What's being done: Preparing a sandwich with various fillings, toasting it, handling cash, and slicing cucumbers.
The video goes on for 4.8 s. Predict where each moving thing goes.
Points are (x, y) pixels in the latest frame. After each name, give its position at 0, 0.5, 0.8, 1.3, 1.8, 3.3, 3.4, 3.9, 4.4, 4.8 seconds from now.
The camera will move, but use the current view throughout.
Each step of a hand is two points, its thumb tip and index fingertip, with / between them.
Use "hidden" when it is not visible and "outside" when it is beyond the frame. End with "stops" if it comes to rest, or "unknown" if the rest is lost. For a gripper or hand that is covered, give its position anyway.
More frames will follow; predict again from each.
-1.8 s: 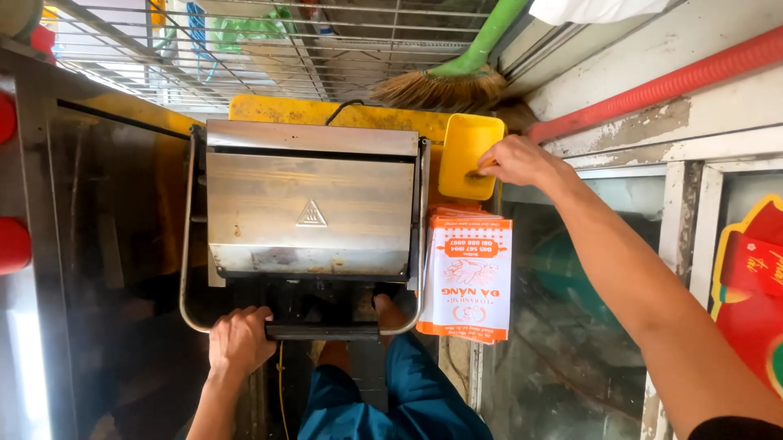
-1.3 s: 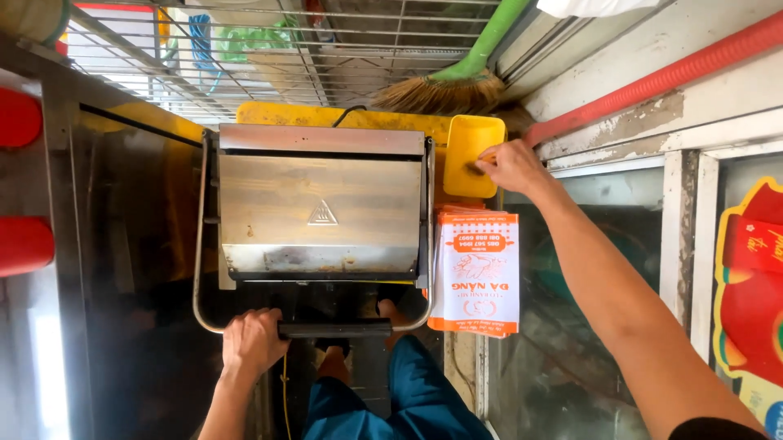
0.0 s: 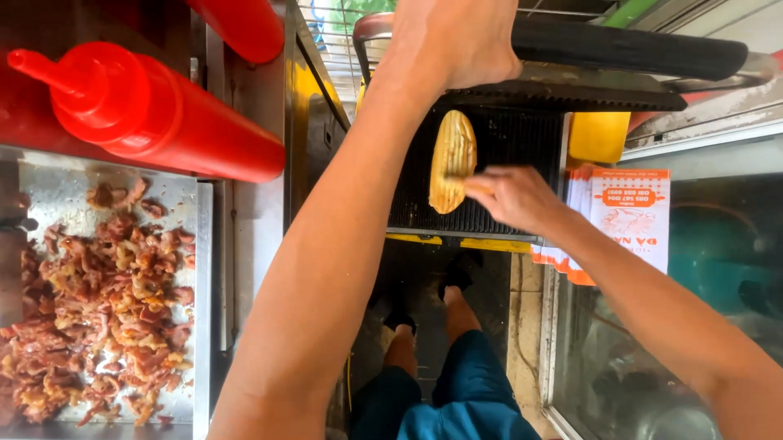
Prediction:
wooden-handled basting brush: (467, 182) (463, 118) (524, 200) (619, 136) (611, 153) stops
steel sandwich press lid with handle: hidden (565, 76) (580, 111) (491, 158) (471, 164) (468, 166) (467, 166) (483, 168) (539, 315) (539, 315)
white and orange paper sandwich bag: (629, 220) (629, 220) (629, 220) (629, 220) (629, 220) (629, 220) (629, 220) (631, 237) (651, 353) outside
right hand: (471, 188)/(462, 183) (473, 142)/(463, 132) (554, 220)/(550, 207) (686, 127)/(673, 126) (691, 137)/(685, 119) (647, 143)/(640, 115) (652, 143)/(643, 117) (646, 275)/(662, 278) (639, 301)/(641, 280) outside

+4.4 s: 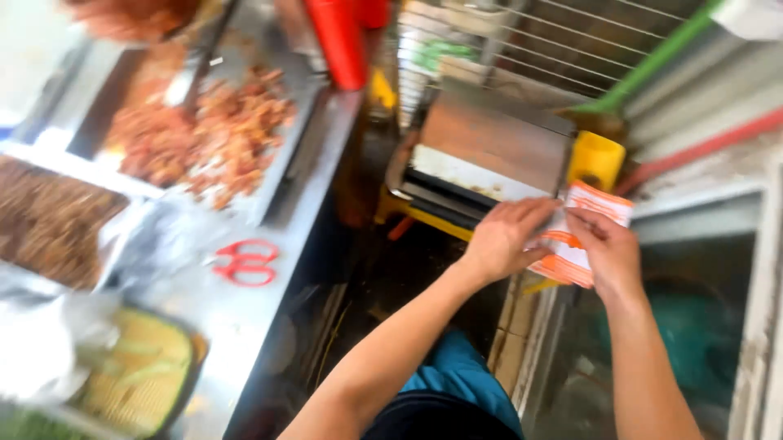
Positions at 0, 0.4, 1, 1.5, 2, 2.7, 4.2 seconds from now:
steel sandwich press lid with handle: (492, 149) (492, 149) (492, 149) (492, 149) (492, 149) (514, 128) (472, 160)
toasted baguette sandwich: (460, 179) (460, 179) (460, 179) (460, 179) (460, 179) (460, 179) (453, 254)
white and orange paper sandwich bag: (568, 248) (376, 272) outside outside (411, 271) (453, 183) (433, 207)
metal tongs: hidden outside outside outside (430, 203) (481, 257) (535, 291)
left hand: (542, 245)/(547, 206) (347, 230)/(357, 230) outside outside (398, 265)/(394, 253) (441, 173)/(431, 169) (420, 198)/(421, 189)
right hand: (569, 223)/(573, 210) (373, 213)/(377, 209) outside outside (453, 218)/(435, 241) (482, 277)/(477, 274) (566, 317)/(548, 300)

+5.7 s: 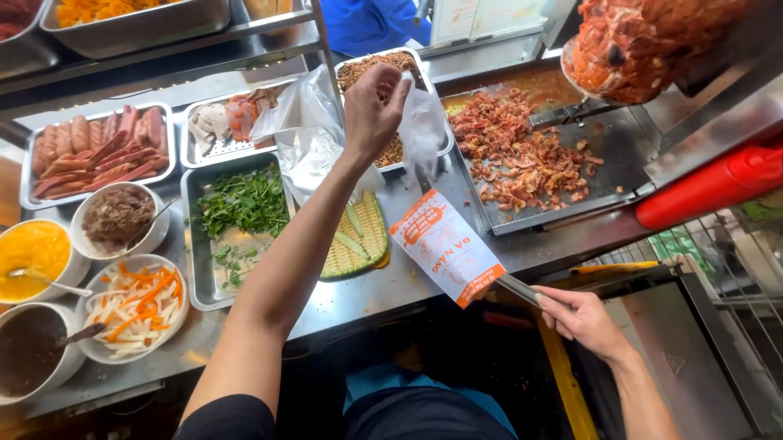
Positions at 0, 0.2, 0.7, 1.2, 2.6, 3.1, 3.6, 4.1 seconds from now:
white and orange paper sandwich bag: (447, 248) (451, 245) (449, 221) (427, 217) (400, 242) (343, 249) (364, 270) (406, 72)
metal tongs: (511, 285) (511, 275) (542, 232) (523, 168) (507, 178) stops
clear plastic carry bag: (422, 128) (385, 95) (369, 168) (305, 231) (411, 263) (345, 224) (408, 233) (407, 53)
left hand: (410, 81)/(405, 85) (388, 48)/(383, 50) (307, 136)/(306, 134) (261, 225)/(250, 243) (405, 362)/(397, 294) (290, 197)/(281, 156) (406, 207)/(416, 99) (368, 58)/(331, 16)
right hand: (541, 303)/(528, 291) (541, 286)/(527, 276) (579, 238)/(570, 235) (542, 182)/(549, 171) (399, 257)/(389, 259) (428, 227)/(418, 223) (413, 177)/(405, 133) outside

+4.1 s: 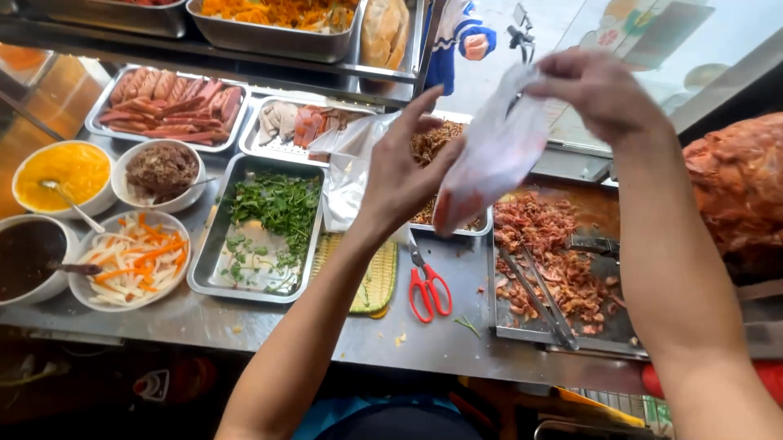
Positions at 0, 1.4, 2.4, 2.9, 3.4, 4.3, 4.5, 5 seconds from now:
bunch of white plastic bags: (352, 165) (352, 165) (352, 165) (352, 165) (352, 165) (352, 165) (352, 165) (368, 195)
left hand: (462, 149)/(445, 100) (378, 289)/(375, 272) outside outside outside outside outside (302, 353)/(312, 349)
right hand: (528, 91)/(525, 86) (480, 91)/(489, 80) outside outside (290, 436)/(292, 404) outside (268, 296)/(286, 289) (398, 225)/(404, 221)

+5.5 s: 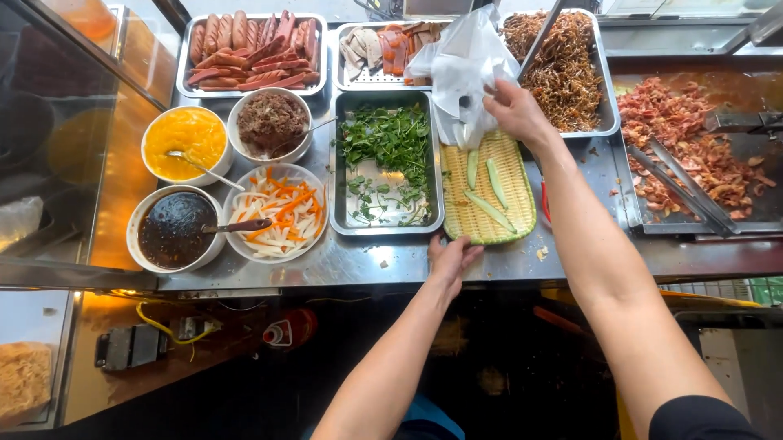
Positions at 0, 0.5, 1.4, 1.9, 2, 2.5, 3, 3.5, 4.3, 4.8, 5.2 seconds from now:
woven tray with green rim: (487, 187) (497, 253) (363, 225) (352, 236) (354, 230) (349, 226) (331, 187) (173, 369) outside outside outside
thin cucumber strip: (472, 167) (495, 223) (347, 207) hidden hidden hidden hidden hidden hidden hidden hidden
thin cucumber strip: (497, 182) (516, 257) (386, 182) (391, 186) (393, 187) hidden hidden hidden hidden hidden hidden
long thin cucumber strip: (491, 211) (499, 285) (430, 229) (390, 197) (382, 190) hidden hidden hidden hidden hidden hidden
left hand: (468, 236)/(446, 231) (466, 311)/(461, 281) (369, 280)/(337, 255) (356, 290)/(322, 262) (357, 286)/(325, 257) (345, 282)/(315, 248) (328, 262)/(300, 210) outside/(104, 406) outside outside outside
right hand: (480, 97)/(484, 81) (497, 133)/(495, 112) (383, 176)/(379, 168) (355, 200)/(345, 183) (324, 231)/(303, 200) (350, 206)/(340, 201) (348, 179)/(355, 145) (297, 280)/(303, 260) outside outside outside

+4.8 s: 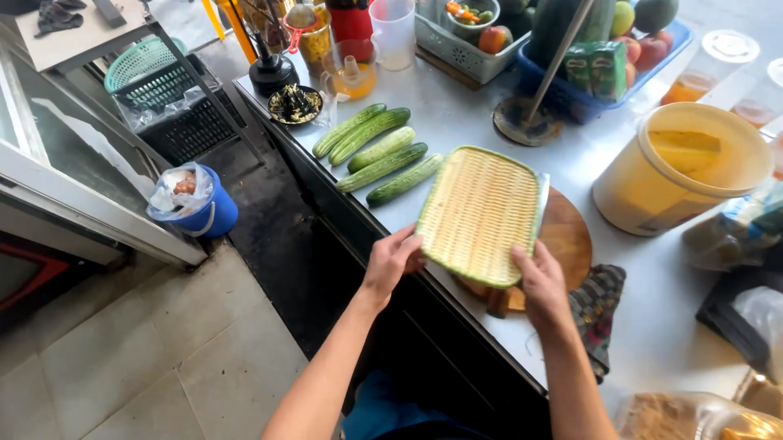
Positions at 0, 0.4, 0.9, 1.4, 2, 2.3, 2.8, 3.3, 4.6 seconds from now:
woven tray with green rim: (481, 216) (476, 206) (441, 173) (434, 167) (433, 160) stops
large knife with wooden handle: (499, 299) (499, 299) (499, 299) (499, 299) (525, 195) (572, 188) (545, 207) (547, 215) (559, 219)
short pale cucumber: (380, 149) (386, 136) (368, 115) (376, 121) (385, 109) (500, 205) (504, 209) (507, 209) (515, 219)
long slim green cucumber: (382, 167) (392, 157) (374, 133) (364, 141) stops
pale-tipped green cucumber: (405, 180) (411, 168) (389, 144) (382, 145) stops
left hand: (425, 234)/(421, 217) (401, 181)/(402, 140) (383, 156)/(381, 123) (369, 131)/(368, 128) (391, 117)/(391, 95) (484, 217)/(507, 195) (518, 235)/(538, 234) (518, 235)/(538, 234) (532, 248)/(548, 245)
right hand: (515, 246)/(517, 229) (492, 224)/(506, 211) (447, 189)/(466, 181) (437, 194)/(462, 186) (506, 266)/(534, 248) (523, 268)/(554, 252) (520, 274)/(523, 273) (517, 280)/(520, 276) (524, 283)/(534, 283)

